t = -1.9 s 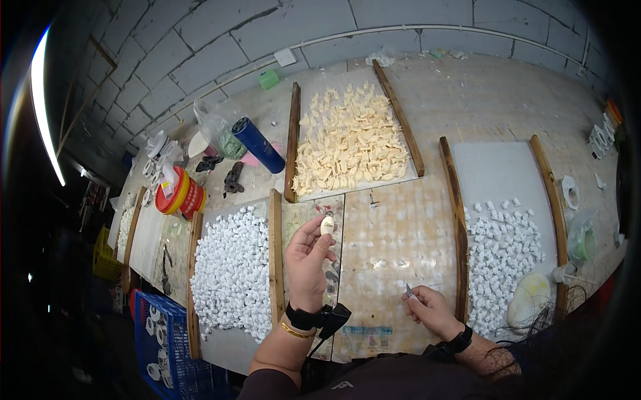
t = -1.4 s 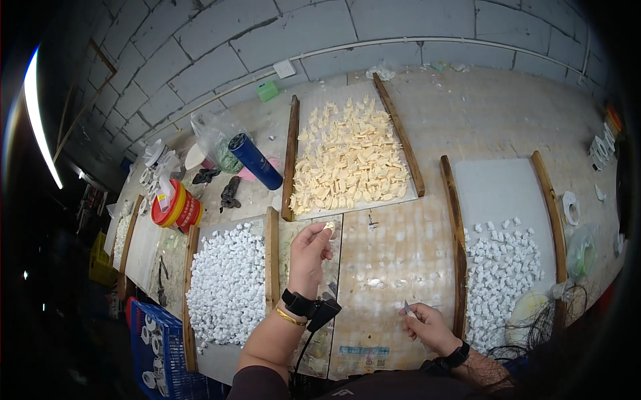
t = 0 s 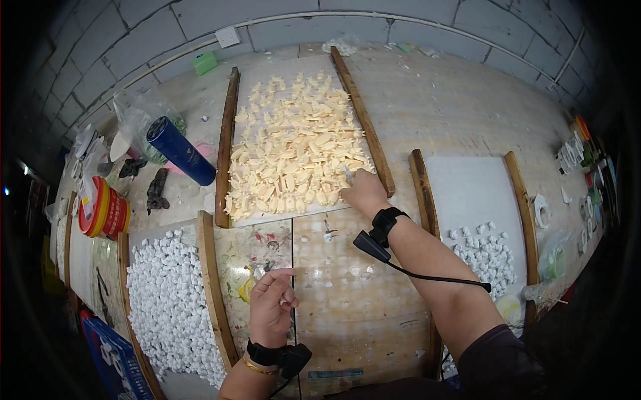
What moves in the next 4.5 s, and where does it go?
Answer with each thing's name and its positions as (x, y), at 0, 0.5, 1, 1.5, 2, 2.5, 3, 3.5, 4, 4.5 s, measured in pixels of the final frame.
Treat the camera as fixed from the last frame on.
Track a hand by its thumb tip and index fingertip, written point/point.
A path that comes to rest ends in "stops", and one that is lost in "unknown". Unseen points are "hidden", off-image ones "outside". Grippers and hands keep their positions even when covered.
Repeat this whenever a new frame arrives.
small trimming knife with white wrapped handle: (350, 177) (345, 295) (358, 348) (357, 367) (349, 380) (342, 383) (342, 383) (346, 379) (348, 376) (343, 380)
small cream figurine: hidden hidden (299, 357) (312, 385) (320, 393) (318, 389) (318, 388) (318, 391) (322, 388) (321, 385)
small cream figurine: hidden (311, 277) (316, 340) (328, 370) (337, 382) (334, 379) (334, 377) (335, 380) (339, 377) (337, 375)
left hand: (285, 278)/(290, 272) (308, 294)/(305, 268) (326, 359)/(311, 319) (342, 383)/(325, 351) (345, 395)/(334, 368) (343, 389)/(331, 365) (343, 388)/(329, 363) (343, 390)/(332, 366) (346, 387)/(336, 364) (343, 384)/(336, 361)
right hand: (344, 189)/(355, 185) (314, 285)/(323, 282) (327, 350)/(327, 340) (353, 374)/(354, 365) (353, 386)/(358, 380) (349, 391)/(351, 382) (350, 389)/(352, 382) (356, 383)/(356, 377) (352, 383)/(352, 374) (350, 387)/(354, 379)

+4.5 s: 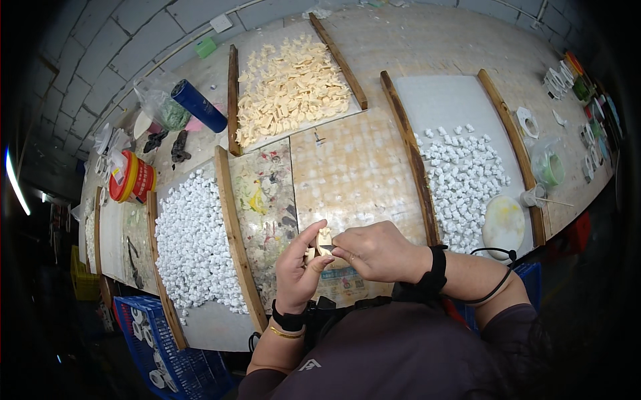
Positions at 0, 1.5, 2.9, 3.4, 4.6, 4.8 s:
right hand: (337, 254)/(342, 249) (342, 255)/(347, 252) (346, 256)/(351, 253) (353, 243)/(354, 239) stops

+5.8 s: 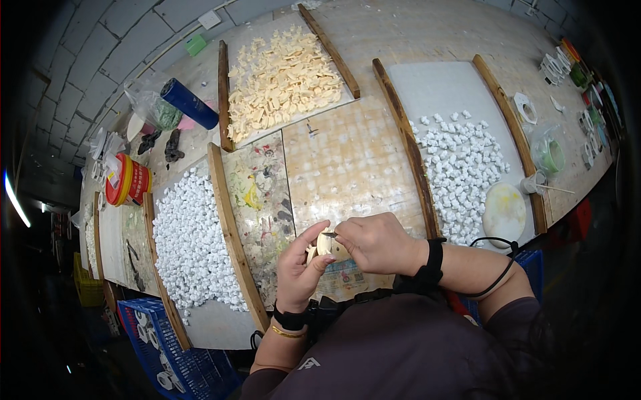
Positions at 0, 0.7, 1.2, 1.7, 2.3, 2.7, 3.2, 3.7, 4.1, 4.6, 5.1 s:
small trimming knife with white wrapped handle: (334, 235) (333, 230) (343, 231) (350, 235) (339, 232) (341, 231) (340, 236) (337, 236) (374, 225) stops
right hand: (343, 243)/(345, 238) (349, 234)/(343, 226) (352, 235)/(347, 226) (349, 243)/(338, 233) (355, 242)/(344, 226) (353, 244)/(345, 227) (352, 244)/(346, 236) (351, 241)/(343, 232) (358, 240)/(346, 224) (359, 241)/(344, 232) (358, 239)/(352, 231)

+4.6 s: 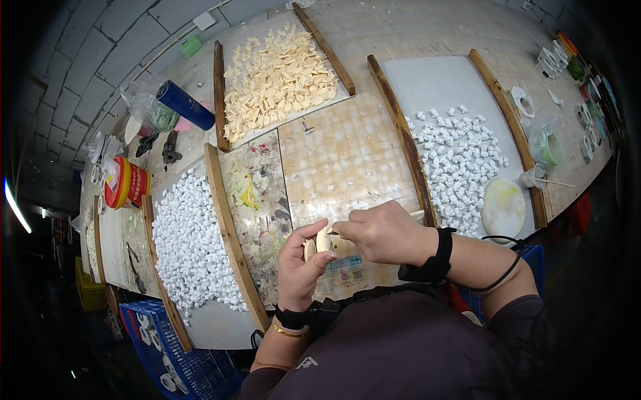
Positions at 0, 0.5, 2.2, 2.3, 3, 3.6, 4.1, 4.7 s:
small trimming knife with white wrapped handle: (373, 224) (373, 223) (351, 229) (351, 227) (387, 255) (378, 229) (379, 254) (370, 281)
small cream figurine: (309, 249) (309, 248) (322, 245) (323, 244) hidden hidden hidden hidden
small cream figurine: (324, 239) (322, 236) (336, 234) (335, 233) (320, 230) (321, 234) (325, 237) (321, 256)
left hand: (337, 253)/(325, 224) (336, 248)/(322, 222) (343, 246)/(333, 217) (344, 244)/(336, 217) (325, 233)/(325, 218) (328, 241)/(326, 221) (331, 244)/(327, 226) (328, 264)/(322, 238)
right hand: (355, 238)/(340, 229) (354, 237)/(348, 229) (352, 236)/(348, 231) (354, 235)/(349, 229) (379, 247)/(374, 246) (368, 226)/(368, 226) (359, 244)/(362, 244) (348, 272)/(349, 280)

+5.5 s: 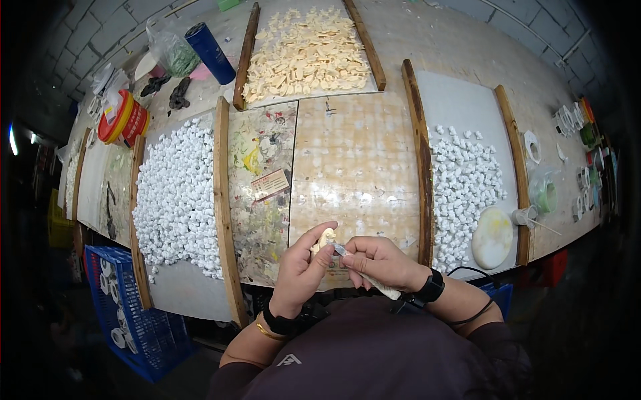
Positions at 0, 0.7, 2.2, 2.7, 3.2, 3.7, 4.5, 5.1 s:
small trimming knife with white wrapped handle: (366, 272) (367, 271) (358, 273) (340, 252) (348, 256) (347, 259) (346, 255) (352, 265)
small cream figurine: (327, 238) (330, 239) (326, 238) (322, 221) (326, 222) (320, 223) (322, 223) (314, 234)
left hand: (333, 249)/(334, 226) (336, 251)/(335, 227) (330, 250)/(333, 232) (331, 237)/(317, 212) (334, 238)/(325, 210) (329, 236)/(315, 210) (330, 233)/(321, 212) (318, 244)/(318, 229)
right hand: (345, 258)/(344, 267) (346, 258)/(347, 268) (340, 257)/(338, 267) (336, 246)/(339, 256) (332, 248)/(336, 257) (334, 247)/(335, 256) (336, 243)/(338, 254) (346, 244)/(337, 255)

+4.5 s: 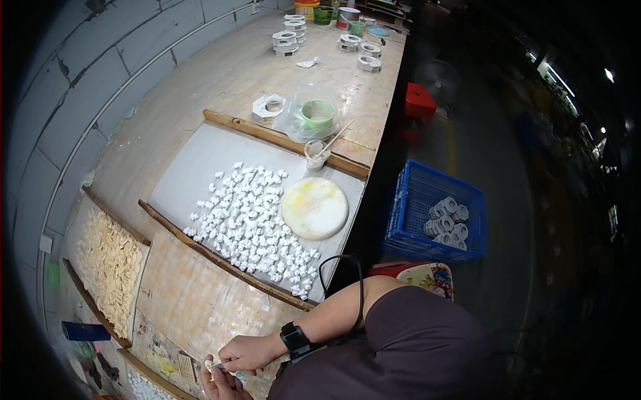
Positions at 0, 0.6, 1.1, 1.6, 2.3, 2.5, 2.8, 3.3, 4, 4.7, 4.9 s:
small trimming knife with white wrapped handle: (240, 364) (251, 364) (261, 349) (249, 366) (243, 366) (243, 365) (242, 366) (244, 372) (225, 367) (243, 367) (242, 368)
left hand: (216, 366)/(204, 359) (222, 377)/(214, 369) (223, 364)/(205, 352) (218, 377)/(199, 366) (218, 373)/(206, 362) (216, 372)/(206, 361) (212, 372)/(204, 362) (210, 373)/(201, 363) stops
right hand: (225, 368)/(238, 368) (229, 362)/(239, 369) (238, 349)/(245, 352) (227, 367)/(237, 370) (223, 369)/(233, 372) stops

